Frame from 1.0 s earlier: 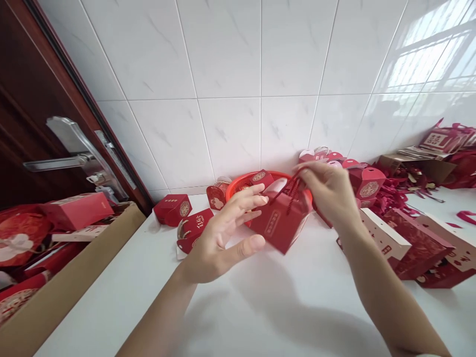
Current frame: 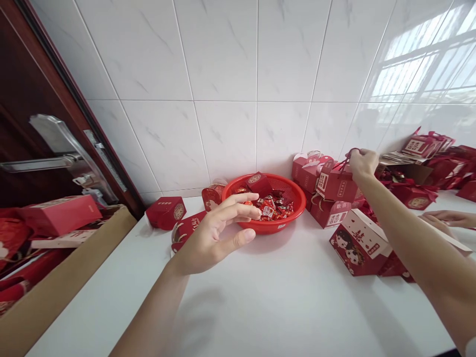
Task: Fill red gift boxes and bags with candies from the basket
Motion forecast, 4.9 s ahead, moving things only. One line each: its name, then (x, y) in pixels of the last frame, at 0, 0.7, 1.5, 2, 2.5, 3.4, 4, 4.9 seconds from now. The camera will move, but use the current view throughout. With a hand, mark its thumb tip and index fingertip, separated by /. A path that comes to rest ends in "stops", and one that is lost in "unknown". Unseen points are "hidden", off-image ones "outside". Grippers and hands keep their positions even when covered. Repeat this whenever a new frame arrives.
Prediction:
red gift box with red cord handles: (337, 182) (338, 183) (341, 181) (336, 191) (329, 186) (317, 177) stops
red gift box with gold rope handles: (187, 230) (187, 230) (187, 230) (187, 230) (187, 230) (195, 237) (252, 259) (260, 264)
left hand: (254, 233)/(263, 217) (260, 242)/(269, 229) (263, 248)/(273, 234) (262, 253)/(272, 237) (260, 251)/(269, 235) (197, 236)/(197, 218) (252, 258)/(255, 226) (254, 252)/(254, 255)
right hand: (353, 154)/(342, 156) (342, 155)/(338, 150) (343, 152)/(345, 151) (329, 166)/(327, 165) unknown

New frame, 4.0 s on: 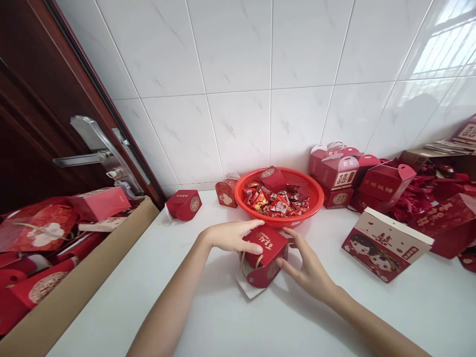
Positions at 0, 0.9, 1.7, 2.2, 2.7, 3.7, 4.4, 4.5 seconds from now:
red gift box with gold rope handles: (263, 256) (271, 263) (268, 260) (263, 258) (253, 265) (261, 255) stops
yellow and red candy packet: hidden hidden hidden hidden hidden (260, 198) (262, 183) (262, 183)
left hand: (263, 255)/(267, 221) (266, 249)/(265, 252) (259, 220)/(258, 225) (264, 252)/(265, 230) (239, 247)/(258, 230) (260, 203)/(265, 195) (255, 181)/(255, 179) (256, 180)/(255, 178)
right hand: (279, 256)/(282, 229) (290, 248)/(288, 224) (295, 260)/(291, 251) (286, 267)/(287, 259) (280, 280)/(276, 279) (284, 197)/(286, 198) (291, 176)/(293, 177) (292, 175)/(293, 177)

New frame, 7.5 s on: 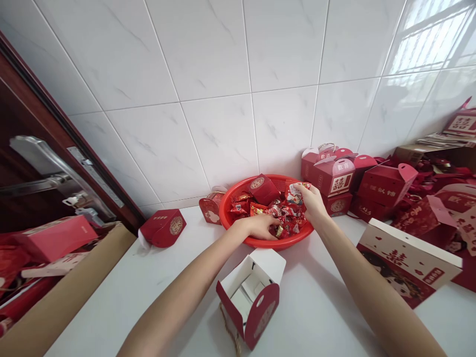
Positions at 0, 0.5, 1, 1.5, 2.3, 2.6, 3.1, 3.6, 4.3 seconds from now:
small red candy with white label: hidden hidden hidden hidden hidden (274, 217) (270, 196) stops
left hand: (275, 239)/(279, 234) (281, 241)/(275, 243) (278, 242)/(269, 241) (277, 240)/(283, 240) (278, 239)/(274, 241) (274, 230)/(270, 229) (269, 203)/(272, 190) (269, 205)/(274, 192) (273, 202)/(274, 197)
right hand: (293, 185)/(296, 186) (292, 185)/(295, 186) (294, 184)/(296, 185) (293, 185)/(296, 186) (294, 185)/(295, 185) (293, 185)/(296, 186) (291, 186)/(294, 187) (282, 191)/(286, 190) (279, 195)/(285, 191)

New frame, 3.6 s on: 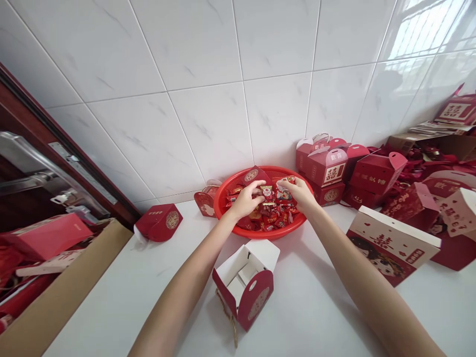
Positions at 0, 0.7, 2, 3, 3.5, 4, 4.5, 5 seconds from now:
red gift box with gold rope handles: (245, 284) (245, 284) (245, 284) (245, 284) (238, 285) (238, 284) (246, 280) (257, 280)
red and white candy packets: (286, 188) (284, 184) (276, 189) (249, 224) (233, 246) (254, 277) stops
small red candy with white label: (266, 191) (263, 190) (252, 192) (234, 289) hidden hidden hidden hidden
left hand: (263, 197)/(268, 183) (266, 193)/(268, 188) (248, 206)/(253, 205) (223, 262)/(231, 274) (219, 268)/(207, 283) (209, 284)/(228, 243) (215, 284)/(242, 246) (241, 277)/(249, 240)
right hand: (275, 182)/(279, 181) (272, 186)/(278, 182) (265, 186)/(266, 183) (244, 214)/(247, 217) (237, 238)/(248, 237) (245, 252)/(231, 252) (280, 193)/(275, 189) (286, 209)/(273, 196)

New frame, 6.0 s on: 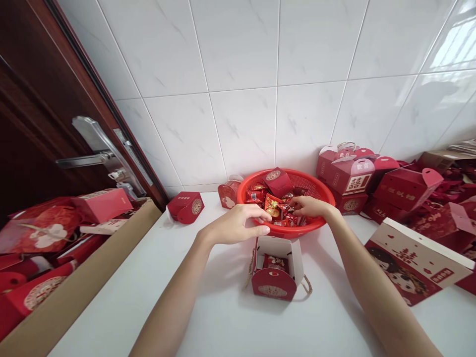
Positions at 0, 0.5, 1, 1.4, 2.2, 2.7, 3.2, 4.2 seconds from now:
red gift box with gold rope handles: (275, 270) (275, 269) (270, 273) (270, 275) (266, 275) (274, 262) (282, 268) (296, 232)
small red wrapped candy: (292, 209) (283, 225) hidden hidden hidden hidden hidden hidden
left hand: (270, 230)/(272, 224) (264, 257)/(271, 253) (267, 262)/(269, 249) (274, 264)/(278, 259) (265, 272)/(262, 263) (273, 270)/(275, 249) (268, 258)/(282, 228) (251, 251)/(265, 192)
right hand: (294, 212)/(288, 209) (288, 226)/(288, 228) unknown

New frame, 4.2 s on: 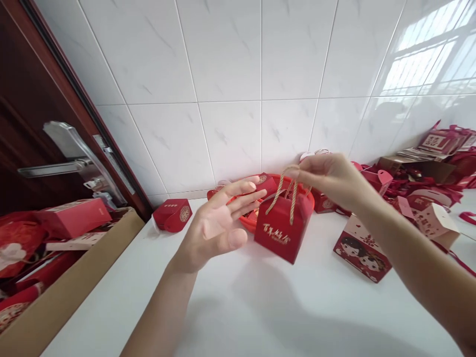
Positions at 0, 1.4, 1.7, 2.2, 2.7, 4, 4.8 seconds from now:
red gift box with gold rope handles: (283, 224) (340, 210) stops
small red gift box with gold emblem: (173, 214) (173, 214) (173, 214) (173, 214) (173, 214) (174, 214) (253, 270)
left hand: (250, 235)/(257, 190) (252, 220)/(258, 195) (253, 222)/(260, 200) (245, 219)/(252, 197) (246, 223)/(254, 201) (164, 218)/(162, 219) (252, 234)/(255, 228)
right hand: (286, 175)/(296, 185) (337, 184)/(341, 186) (338, 185)/(342, 188) (340, 205)/(349, 210) (335, 212)/(346, 215) (290, 288)/(296, 299) (264, 266)/(273, 274)

